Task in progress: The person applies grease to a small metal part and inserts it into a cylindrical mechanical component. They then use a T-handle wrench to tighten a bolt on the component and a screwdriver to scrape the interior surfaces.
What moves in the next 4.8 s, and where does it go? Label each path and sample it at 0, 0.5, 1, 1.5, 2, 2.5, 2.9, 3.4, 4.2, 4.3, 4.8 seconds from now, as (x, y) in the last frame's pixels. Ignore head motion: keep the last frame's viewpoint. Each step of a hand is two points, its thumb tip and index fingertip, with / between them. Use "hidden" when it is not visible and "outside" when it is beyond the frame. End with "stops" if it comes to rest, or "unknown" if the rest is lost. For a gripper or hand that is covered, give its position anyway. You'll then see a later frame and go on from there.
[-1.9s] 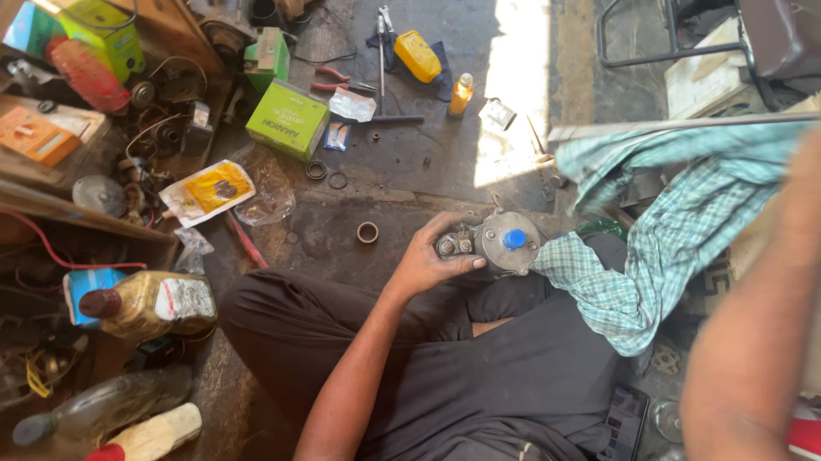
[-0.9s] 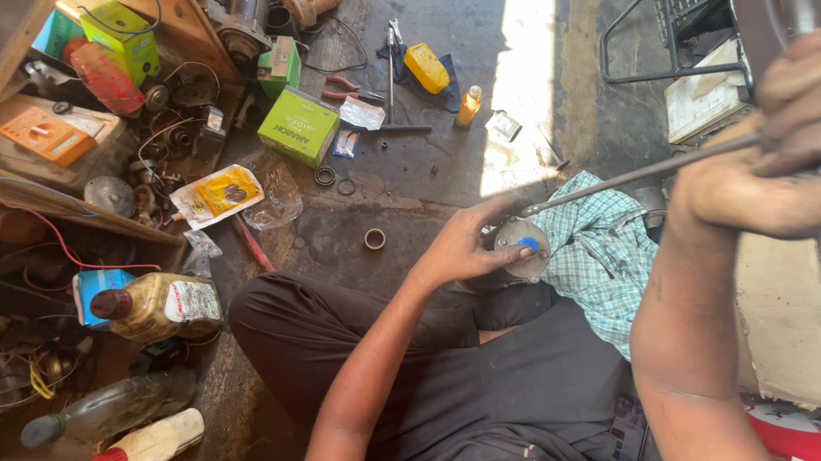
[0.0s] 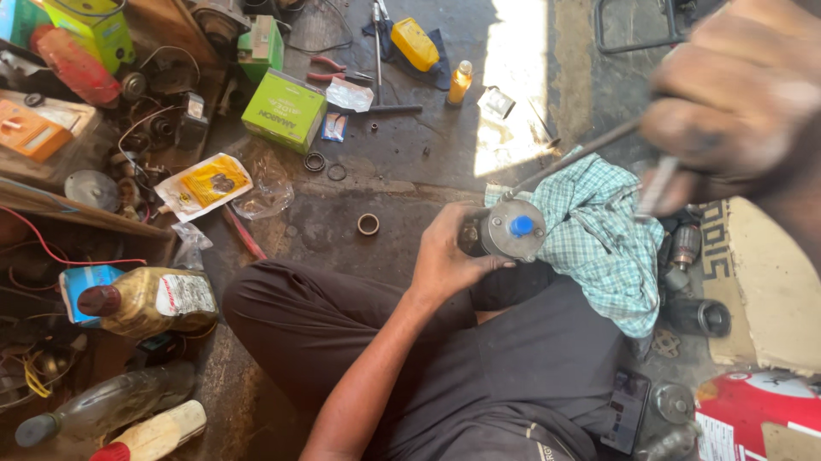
starter motor with blue cap: (505, 232) (509, 235) (507, 231) (511, 238) (513, 240) (513, 239) (506, 230) (513, 221) (524, 235) stops
long T-handle socket wrench: (603, 142) (616, 138) (676, 228) (663, 230) (682, 253) (654, 262) (654, 236) (793, 223) (618, 207) (609, 209) (605, 192)
left hand: (512, 266)/(488, 209) (515, 268)/(488, 210) (545, 281)/(539, 237) (539, 275)/(539, 248) (541, 274)/(539, 248) (508, 274)/(498, 213) (507, 261)/(480, 215) (517, 248)/(493, 192) (514, 231)/(507, 216) stops
right hand: (627, 219)/(665, 119) (627, 207)/(665, 110) (678, 298)/(735, 210) (703, 409)/(699, 244) (724, 391)/(684, 260) (656, 270)/(698, 224) (621, 237)/(712, 227) (749, 228)/outside (592, 282)/(666, 189) (587, 282)/(657, 192) (611, 225)/(651, 159)

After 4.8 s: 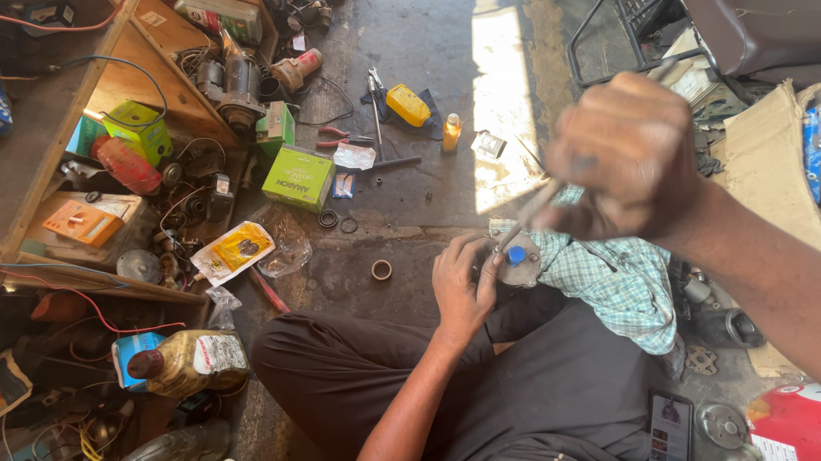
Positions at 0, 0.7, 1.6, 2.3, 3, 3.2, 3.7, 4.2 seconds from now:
long T-handle socket wrench: (539, 205) (541, 209) (601, 189) (596, 201) (608, 221) (597, 219) (601, 207) (588, 218)
left hand: (501, 255)/(491, 244) (519, 292)/(489, 237) (535, 277)/(523, 239) (541, 273)/(533, 250) (543, 295)/(544, 253) (544, 288)/(541, 255) (540, 274)/(534, 255) (536, 275)/(534, 256)
right hand: (541, 231)/(577, 172) (567, 291)/(570, 197) (634, 210)/(643, 150) (597, 277)/(621, 183) (641, 312)/(645, 217) (627, 311)/(638, 217) (628, 286)/(620, 207) (597, 299)/(606, 222)

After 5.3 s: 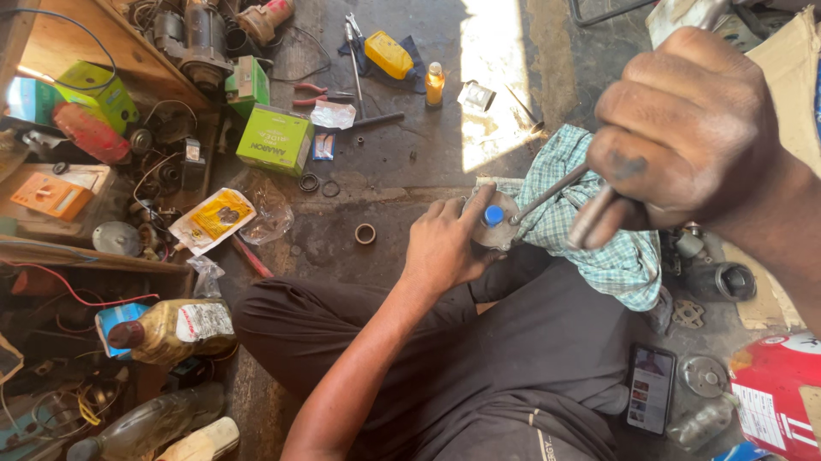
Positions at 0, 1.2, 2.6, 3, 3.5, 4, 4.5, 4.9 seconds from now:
starter motor with blue cap: (488, 223) (482, 211) (471, 246) (467, 239) (478, 232) (472, 239) stops
long T-handle socket wrench: (575, 175) (534, 193) (504, 198) stops
teal checked cloth: (584, 218) (584, 218) (592, 155) stops
shiny ring spanner: hidden hidden hidden hidden (605, 146) (502, 284) (499, 277) (492, 275)
left hand: (499, 258)/(487, 181) (479, 340)/(468, 293) (456, 290)/(433, 259) (456, 283)/(429, 253) (474, 280)/(434, 243) (472, 278)/(439, 253) (474, 276)/(453, 251) (474, 271)/(441, 240)
right hand: (566, 244)/(623, 149) (573, 187)/(596, 160) (639, 114)/(637, 98) (472, 227)/(472, 221) (605, 151)/(596, 147) (493, 297)/(503, 287) (496, 281)/(507, 260) (496, 282)/(502, 269)

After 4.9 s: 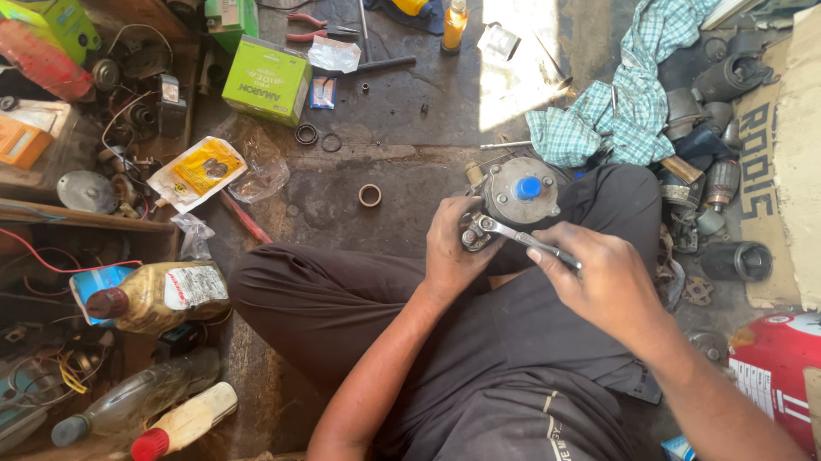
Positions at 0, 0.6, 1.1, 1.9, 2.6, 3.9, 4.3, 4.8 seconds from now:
starter motor with blue cap: (513, 199) (527, 207) (533, 210) (543, 197) (538, 200) (505, 186) (512, 180) (511, 199)
shiny ring spanner: (529, 241) (525, 254) (524, 256) (523, 239) (512, 246) (506, 131) stops
dark steel spanner: hidden hidden hidden hidden hidden hidden (561, 120) (613, 171)
left hand: (505, 233)/(474, 199) (510, 229)/(478, 191) (519, 235)/(476, 191) (526, 225)/(488, 186) (514, 220)/(484, 185) (450, 205)/(478, 215) (478, 213)/(472, 167) (507, 209)/(505, 160)
right hand: (538, 251)/(544, 237) (517, 264)/(551, 281) (521, 251)/(546, 284) (529, 217)/(546, 259) (519, 223)/(528, 268) (537, 165)/(537, 159) (539, 144)/(536, 149) (611, 168)/(606, 163)

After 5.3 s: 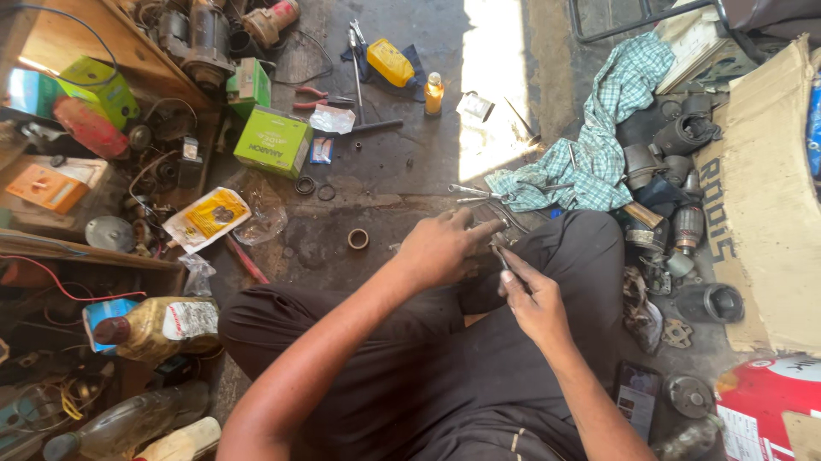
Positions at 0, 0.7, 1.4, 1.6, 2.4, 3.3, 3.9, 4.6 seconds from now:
starter motor with blue cap: (464, 250) (449, 259) (449, 258) (449, 257) (465, 244) (463, 242) (459, 234) (453, 228)
dark steel spanner: (508, 266) (508, 286) (506, 280) (509, 277) (545, 249) (524, 227) (510, 229) (529, 212)
left hand: (475, 269)/(500, 220) (467, 258)/(484, 213) (500, 264)/(494, 229) (499, 262)/(495, 227) (459, 245)/(466, 223) (464, 239)/(474, 220) (465, 235)/(478, 220) (488, 248)/(493, 207)
right hand: (503, 275)/(501, 248) (515, 296)/(504, 310) (514, 285)/(513, 310) (514, 283)/(514, 310) (548, 262)/(547, 249) (538, 226)/(533, 217) (534, 224)/(523, 211) (528, 211)/(555, 189)

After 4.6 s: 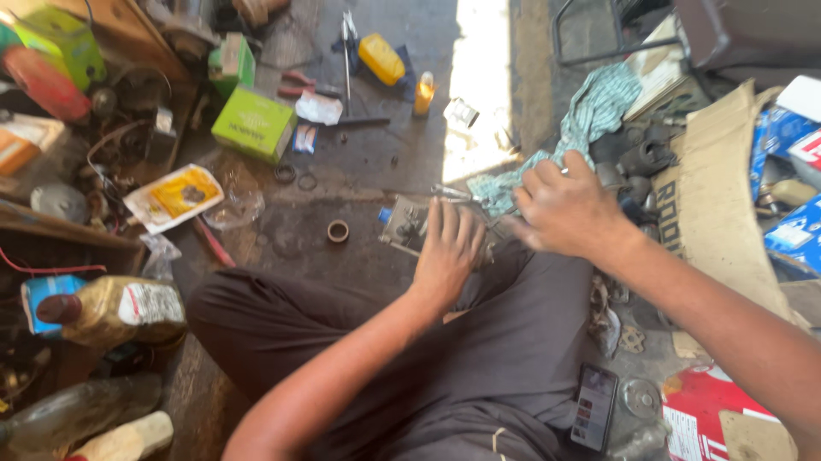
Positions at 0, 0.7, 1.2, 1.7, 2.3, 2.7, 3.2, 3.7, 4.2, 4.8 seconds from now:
starter motor with blue cap: (436, 233) (438, 237) (439, 237) (431, 240) (426, 253) (423, 245) (422, 254) (447, 255) (445, 261) (452, 263)
dark steel spanner: (511, 220) (506, 220) (499, 207) (490, 205) (490, 183) (520, 174) (528, 202) stops
left hand: (468, 254)/(475, 214) (458, 245)/(466, 222) (457, 248)/(469, 221) (458, 258)/(469, 220) (461, 262)/(469, 226) (468, 261)/(490, 217) (344, 240)/(382, 229) (423, 209)/(412, 214) (430, 247)/(417, 199) (434, 255)/(405, 240)
right hand: (510, 219)/(537, 200) (514, 196)/(538, 207) (500, 180)/(522, 179) (496, 180)/(508, 170) (491, 184)/(508, 170) (511, 175)/(526, 174) (416, 267)/(429, 222) (475, 223)/(473, 223) (450, 232)/(446, 232) (559, 195)/(563, 191)

